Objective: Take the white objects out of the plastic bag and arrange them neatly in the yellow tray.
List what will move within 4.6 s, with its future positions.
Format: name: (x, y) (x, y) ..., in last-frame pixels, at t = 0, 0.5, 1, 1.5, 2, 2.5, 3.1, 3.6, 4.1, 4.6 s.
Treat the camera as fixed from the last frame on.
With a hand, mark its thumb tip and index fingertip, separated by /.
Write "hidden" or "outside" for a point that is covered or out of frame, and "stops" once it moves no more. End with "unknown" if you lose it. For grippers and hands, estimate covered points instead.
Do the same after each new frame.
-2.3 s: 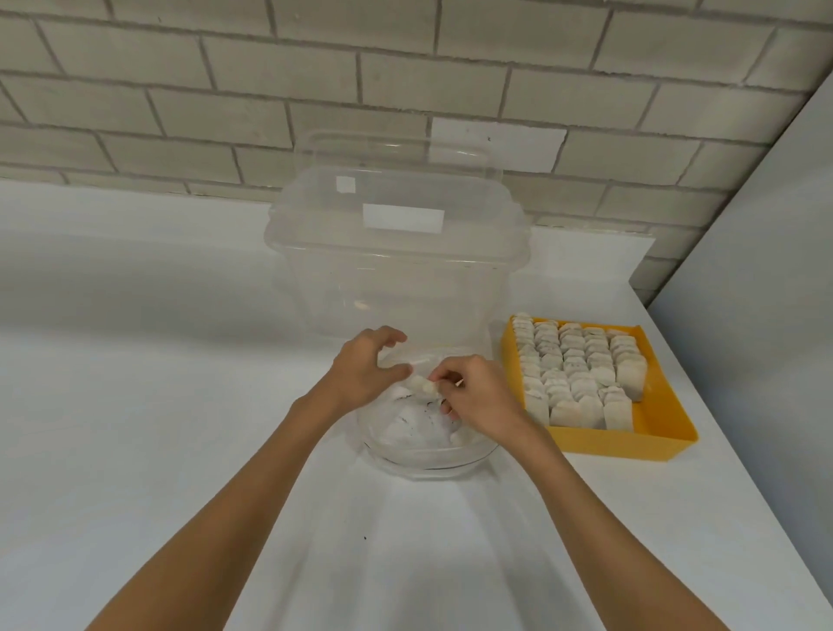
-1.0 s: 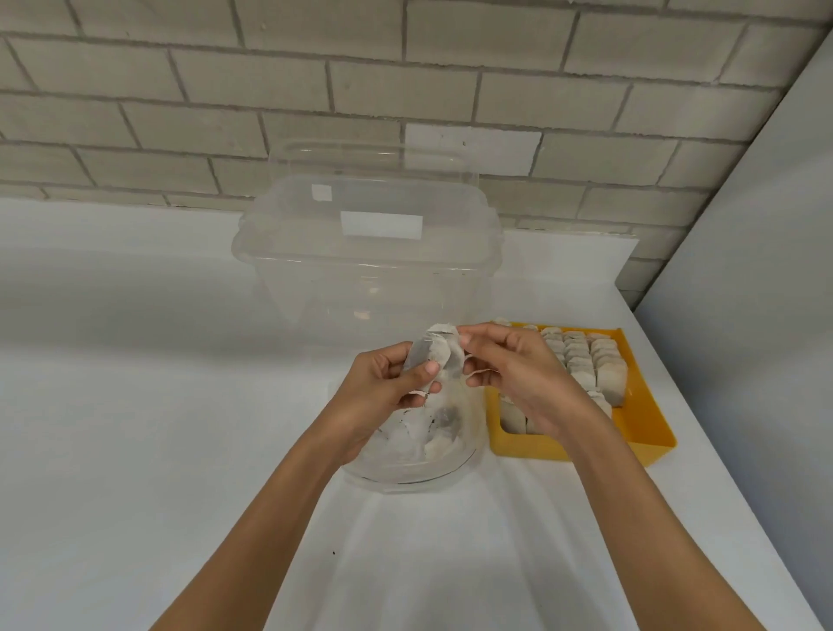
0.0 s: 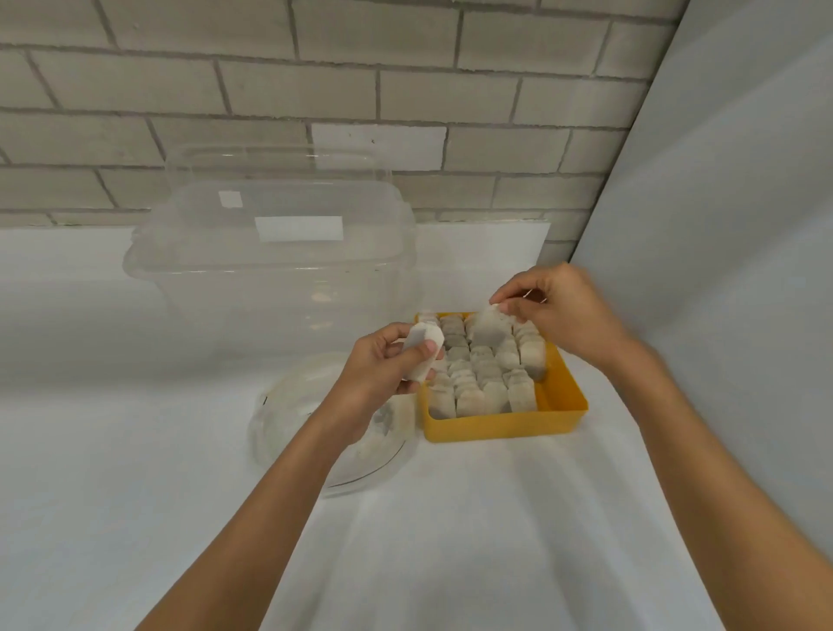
clear plastic zip bag: (332, 423) (332, 423) (332, 423) (332, 423) (332, 423) (332, 423) (332, 423) (320, 435) (308, 434) (312, 430)
white tea bag: (489, 325) (539, 362) (547, 369) (547, 369) hidden hidden hidden hidden hidden hidden
white tea bag: (422, 349) (452, 363) (478, 349) (529, 331) (544, 370) stops
left hand: (434, 339)/(436, 336) (458, 347)/(465, 356) (474, 344)/(475, 338) (542, 312)/(540, 310) (530, 354)/(537, 353) (529, 359)/(530, 333) (362, 414)/(364, 421) (339, 469)/(323, 399) (326, 458)/(320, 404) (363, 451)/(349, 418)
right hand: (498, 304)/(488, 304) (547, 340)/(534, 345) (523, 345)/(508, 336) (540, 335)/(539, 331) (583, 370)/(569, 359) (580, 352)/(570, 340) (384, 390)/(365, 392) (368, 428)/(336, 369) (370, 435)/(344, 397) (359, 434)/(339, 372)

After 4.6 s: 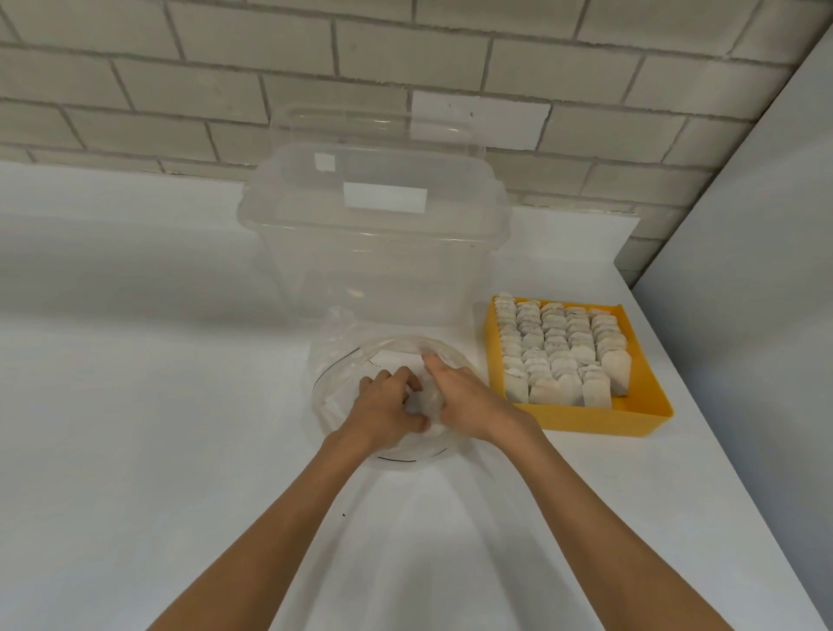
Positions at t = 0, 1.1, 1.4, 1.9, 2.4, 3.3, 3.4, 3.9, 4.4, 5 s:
white tea bag: hidden (406, 379) (411, 364) (434, 343) (506, 314) (643, 373) (643, 380) (629, 377) (650, 374) hidden
white tea bag: hidden hidden (394, 397) (386, 363) (435, 345) (563, 354) (560, 356) (556, 358) (619, 341) (631, 369)
left hand: (432, 421)/(420, 389) (373, 421)/(379, 397) (380, 395)/(386, 396) (388, 346)/(380, 340) (439, 324)/(438, 320) (573, 335)/(571, 331) (571, 336)/(568, 332) (563, 341)/(562, 337) (623, 327)/(621, 321) (624, 370)/(620, 361)
right hand: (432, 404)/(417, 343) (416, 364)/(419, 378) (420, 362)/(422, 358) (448, 351)/(448, 338) (515, 298)/(506, 293) (644, 355)/(639, 358) (639, 355)/(629, 359) (635, 345)/(617, 345) (668, 330)/(650, 324) (667, 363)/(664, 358)

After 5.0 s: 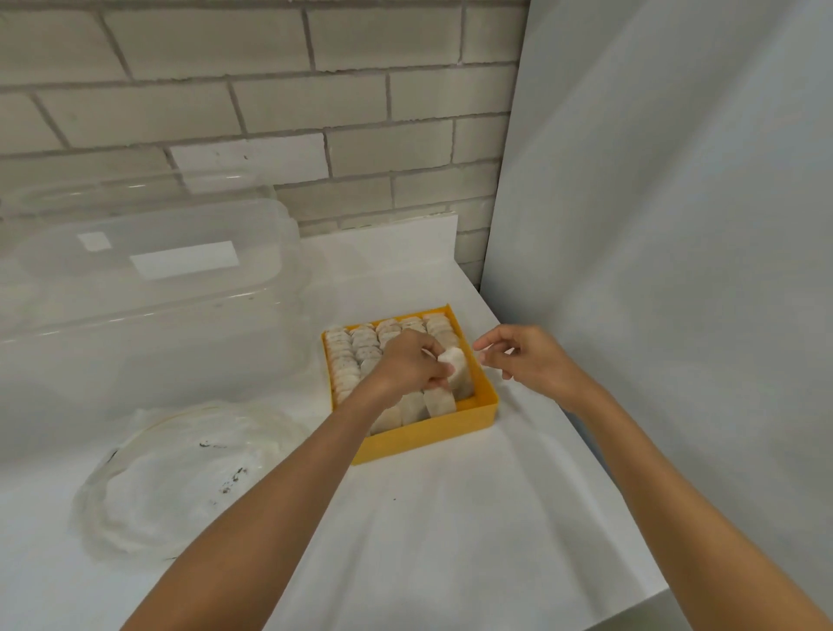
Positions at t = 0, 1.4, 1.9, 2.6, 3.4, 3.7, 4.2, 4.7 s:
clear plastic zip bag: (189, 477) (189, 477) (197, 483) (197, 493) (225, 470) stops
white tea bag: hidden hidden hidden (191, 467) (231, 407) (314, 377) (465, 387) (462, 389)
left hand: (449, 371)/(444, 363) (279, 437)/(278, 445) (270, 479)/(258, 452) (196, 456)/(208, 456) (259, 428)/(262, 416) (336, 401)/(338, 388) (396, 407)/(401, 391) (405, 413)/(410, 400)
right hand: (480, 354)/(475, 350) (303, 402)/(299, 361) (281, 449)/(283, 390) (275, 436)/(276, 375) (244, 372)/(231, 373) (320, 346)/(307, 349) (468, 364)/(462, 374) (467, 364)/(462, 367)

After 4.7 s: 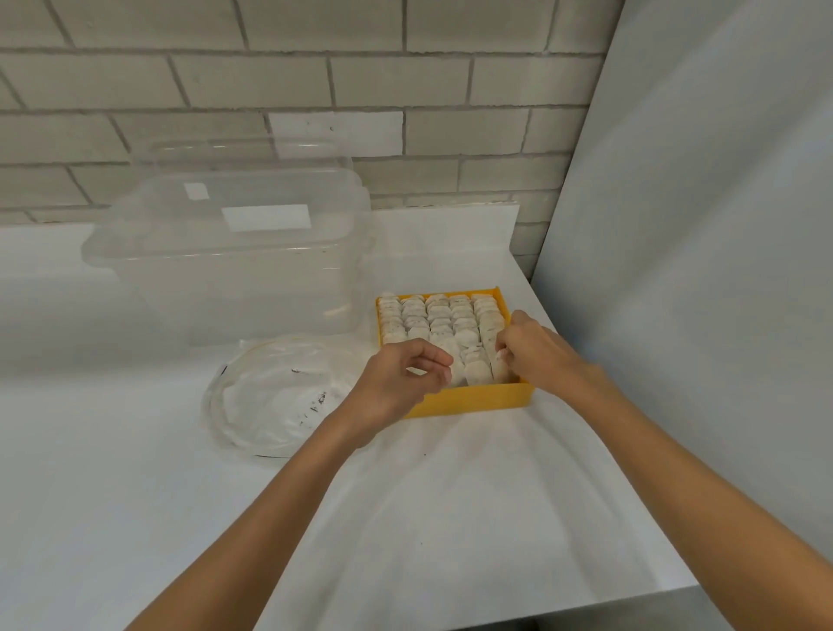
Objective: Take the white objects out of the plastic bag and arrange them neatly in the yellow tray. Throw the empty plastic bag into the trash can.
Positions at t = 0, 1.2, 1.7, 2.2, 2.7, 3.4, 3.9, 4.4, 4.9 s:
clear plastic zip bag: (286, 396) (286, 396) (286, 396) (278, 409) (168, 442) (83, 456) (323, 581) outside outside
yellow tray: (453, 354) (425, 289) (427, 278) (431, 286) (431, 286) (431, 286) (431, 286) (431, 286) hidden
white tea bag: (502, 367) hidden hidden (459, 290) hidden hidden hidden hidden hidden
left hand: (449, 372)/(454, 362) (416, 310)/(415, 304) (411, 317)/(411, 301) (197, 413)/(197, 387) (191, 455)/(186, 385) (108, 431)/(169, 413) (286, 541)/(337, 528) outside outside
right hand: (511, 344)/(505, 347) (470, 302)/(468, 313) (440, 298)/(423, 289) (348, 390)/(331, 345) (205, 431)/(194, 415) (47, 498)/(95, 442) (317, 597)/(308, 575) outside outside

